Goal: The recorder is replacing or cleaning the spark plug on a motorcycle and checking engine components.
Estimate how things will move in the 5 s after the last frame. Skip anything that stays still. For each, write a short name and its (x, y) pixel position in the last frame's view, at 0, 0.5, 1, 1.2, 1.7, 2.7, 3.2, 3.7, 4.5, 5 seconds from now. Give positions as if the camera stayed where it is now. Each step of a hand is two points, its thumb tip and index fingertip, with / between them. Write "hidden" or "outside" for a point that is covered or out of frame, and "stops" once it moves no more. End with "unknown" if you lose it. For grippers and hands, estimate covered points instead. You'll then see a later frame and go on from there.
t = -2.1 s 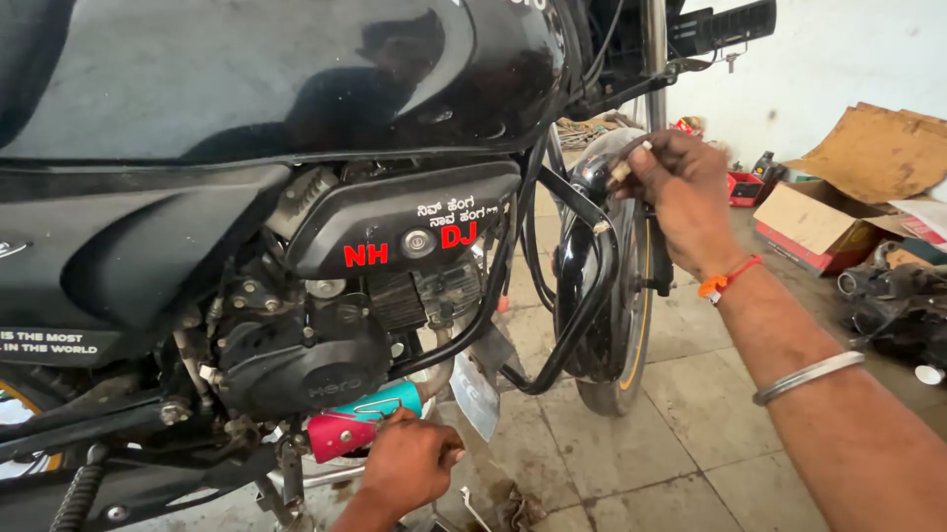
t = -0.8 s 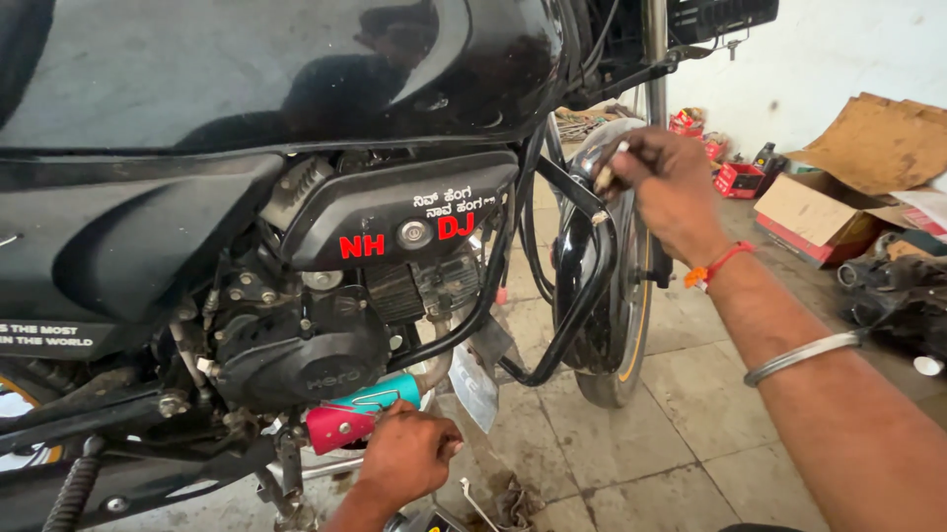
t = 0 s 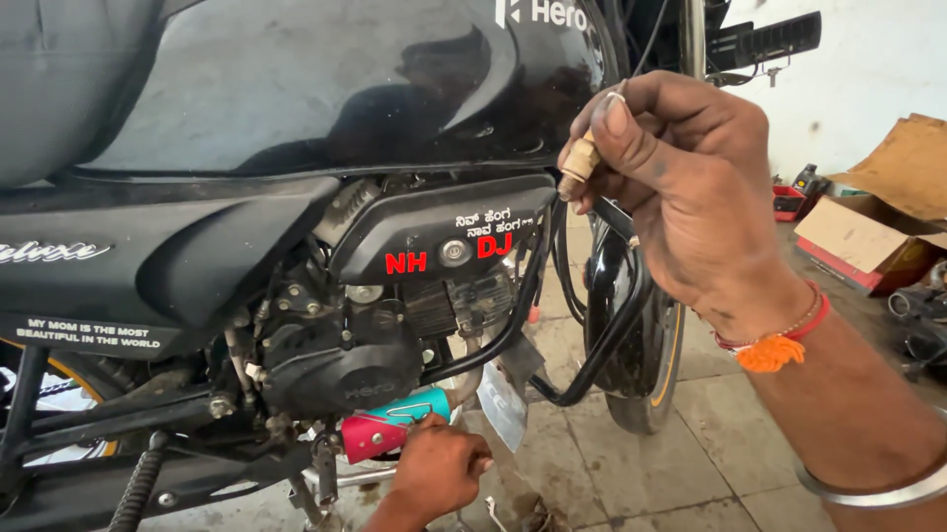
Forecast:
spark plug: (583, 155) (572, 160) (571, 119) (567, 121) (559, 123) hidden hidden hidden (452, 224) (446, 216)
green-handled screwdriver: hidden hidden hidden hidden hidden outside outside outside (476, 479) (708, 219)
left hand: (485, 466)/(484, 464) (484, 466)/(483, 464) (485, 463)/(484, 459) (486, 467)/(484, 462) (487, 467)/(487, 461) (497, 297)/(498, 304) (506, 335)/(507, 345) (511, 281)/(512, 302) (435, 226)/(464, 224) (430, 223)/(468, 200)
right hand: (616, 108)/(593, 126) (603, 117)/(582, 132) (626, 105)/(595, 91) (623, 106)/(596, 95) (621, 101)/(587, 108) unknown

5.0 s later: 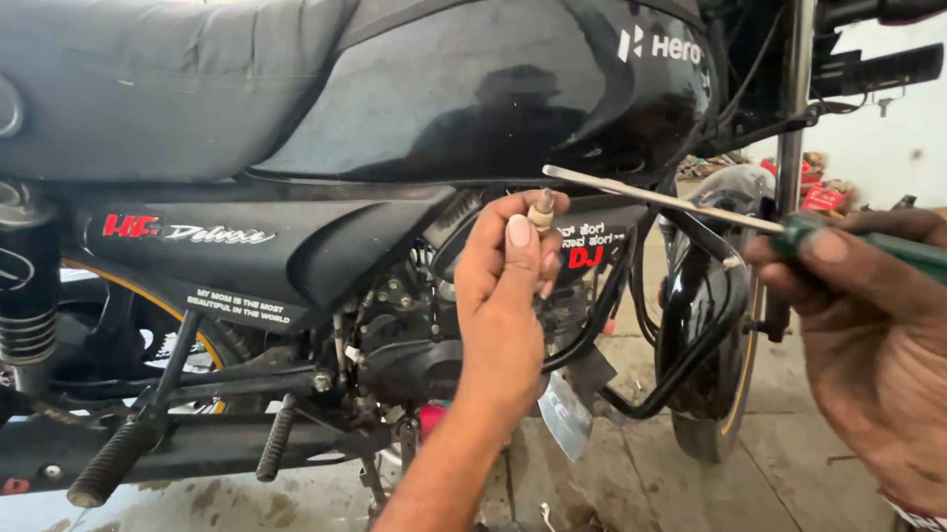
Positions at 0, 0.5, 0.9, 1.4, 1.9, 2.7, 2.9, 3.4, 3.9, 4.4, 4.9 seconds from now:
spark plug: (540, 216) (535, 198) (534, 193) (567, 214) (528, 201) (557, 218) (563, 221) (567, 227) (564, 235) (564, 234) (581, 238)
green-handled screwdriver: (769, 228) (773, 248) (760, 252) (719, 303) (719, 332) (745, 336) (768, 342) (761, 342) (746, 340) (745, 344) (771, 349)
left hand: (528, 221)/(558, 204) (532, 205)/(577, 191) (528, 204)/(580, 191) (559, 222)/(604, 223) (515, 211)/(567, 234) (552, 222)/(597, 235) (565, 225)/(603, 240) (574, 232)/(613, 242) (576, 249)/(606, 241) (574, 245)/(605, 240) (588, 248)/(616, 244)
right hand: (828, 238)/(837, 243) (863, 258)/(849, 284) (852, 262)/(834, 277) (799, 338)/(750, 295) (750, 390)/(736, 297) (783, 392)/(749, 310) (820, 411)/(766, 313) (817, 427)/(767, 326) (788, 405)/(746, 316) (791, 411)/(761, 333) (798, 420)/(776, 327)

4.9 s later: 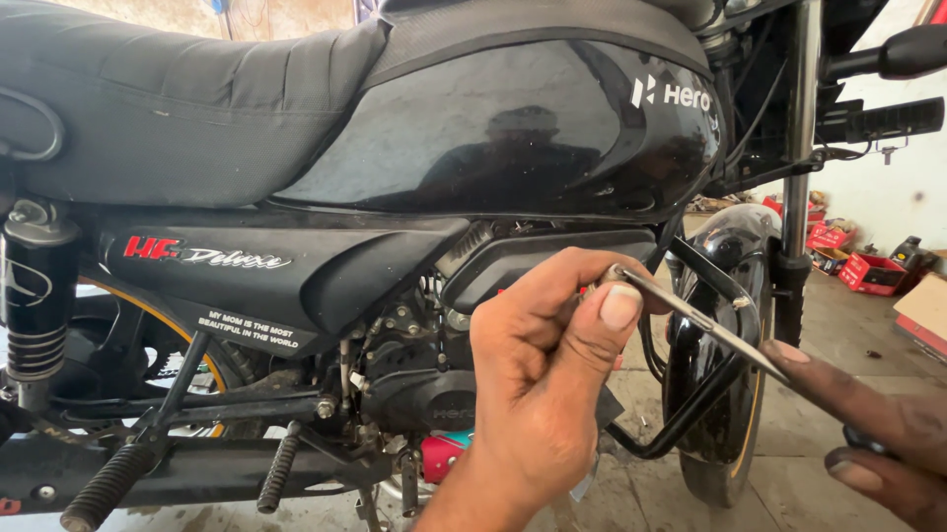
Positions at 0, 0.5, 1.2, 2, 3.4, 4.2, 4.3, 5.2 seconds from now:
spark plug: (614, 278) (601, 273) (609, 271) (605, 259) (587, 239) (592, 290) (572, 306) (569, 355)
green-handled screwdriver: (799, 389) (777, 386) (786, 381) (792, 373) hidden hidden hidden hidden
left hand: (623, 289)/(648, 284) (612, 288)/(641, 276) (621, 282)/(651, 282) (609, 270)/(647, 284) (584, 252)/(627, 267) (607, 301)/(609, 272) (589, 320)/(587, 292) (543, 381)/(529, 369)
right hand: (819, 456)/(795, 360) (813, 444)/(781, 354) (820, 446)/(795, 361) (809, 432)/(776, 328) unknown

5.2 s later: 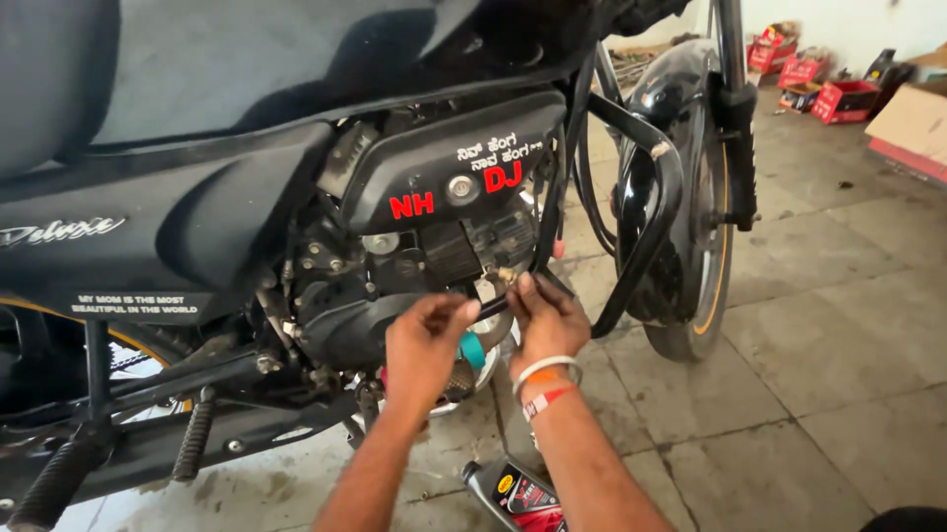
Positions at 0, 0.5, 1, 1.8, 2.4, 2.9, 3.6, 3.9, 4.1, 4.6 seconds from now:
spark plug: (506, 276) (497, 248) (491, 242) stops
left hand: (470, 310)/(459, 300) (478, 388)/(472, 366) stops
right hand: (525, 279)/(529, 276) (508, 254)/(512, 248) (494, 247)/(500, 239) (493, 238)/(495, 235) stops

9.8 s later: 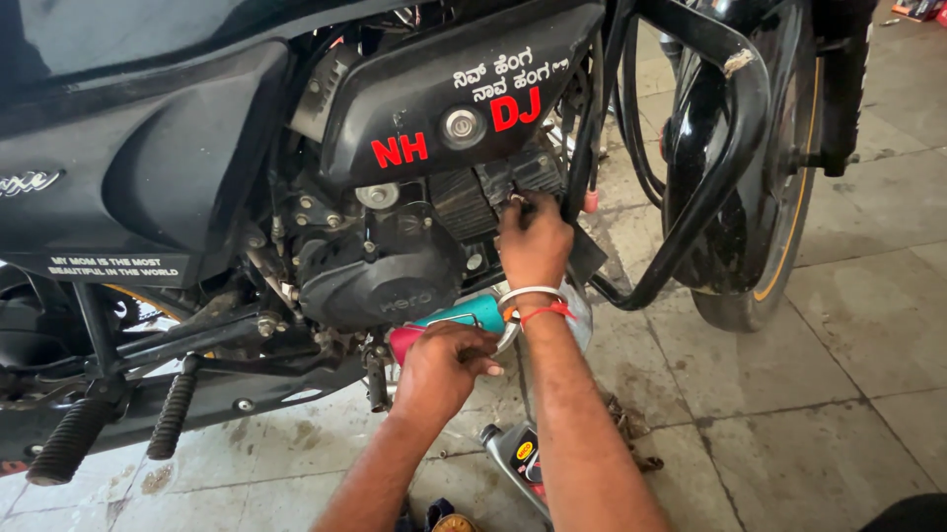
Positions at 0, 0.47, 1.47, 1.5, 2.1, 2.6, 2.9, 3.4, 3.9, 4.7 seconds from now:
right hand: (512, 199)/(520, 196) (515, 194)/(525, 202) (507, 201)/(501, 202) stops

